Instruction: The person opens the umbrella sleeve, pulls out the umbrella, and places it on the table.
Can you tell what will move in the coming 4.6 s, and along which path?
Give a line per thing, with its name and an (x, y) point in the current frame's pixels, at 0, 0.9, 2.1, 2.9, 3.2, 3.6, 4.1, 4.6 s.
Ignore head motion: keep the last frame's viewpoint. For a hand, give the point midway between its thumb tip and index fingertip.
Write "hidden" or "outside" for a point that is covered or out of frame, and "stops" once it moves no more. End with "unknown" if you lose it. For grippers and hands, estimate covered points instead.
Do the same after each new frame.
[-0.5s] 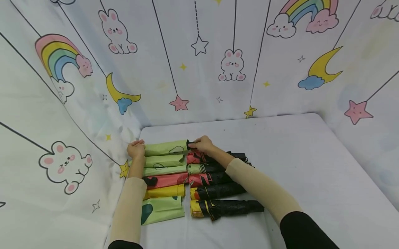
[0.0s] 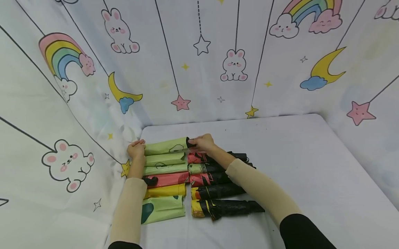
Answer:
black folded umbrella with yellow tip: (190, 142) (190, 141) (191, 141) (194, 139) (195, 139) (197, 140) (200, 139) (202, 139)
right hand: (191, 141) (193, 138) (195, 137) (203, 135) (205, 135) (209, 135) (215, 134) (220, 134)

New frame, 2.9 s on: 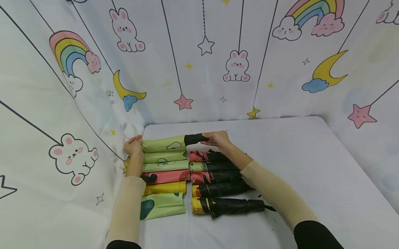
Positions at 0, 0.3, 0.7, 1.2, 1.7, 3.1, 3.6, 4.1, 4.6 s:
black folded umbrella with yellow tip: (196, 138) (197, 138) (199, 139) (202, 138) (204, 138) (215, 142) (217, 144) stops
right hand: (205, 134) (207, 134) (211, 134) (217, 134) (222, 134) (240, 137) (243, 139) (241, 144) (241, 144)

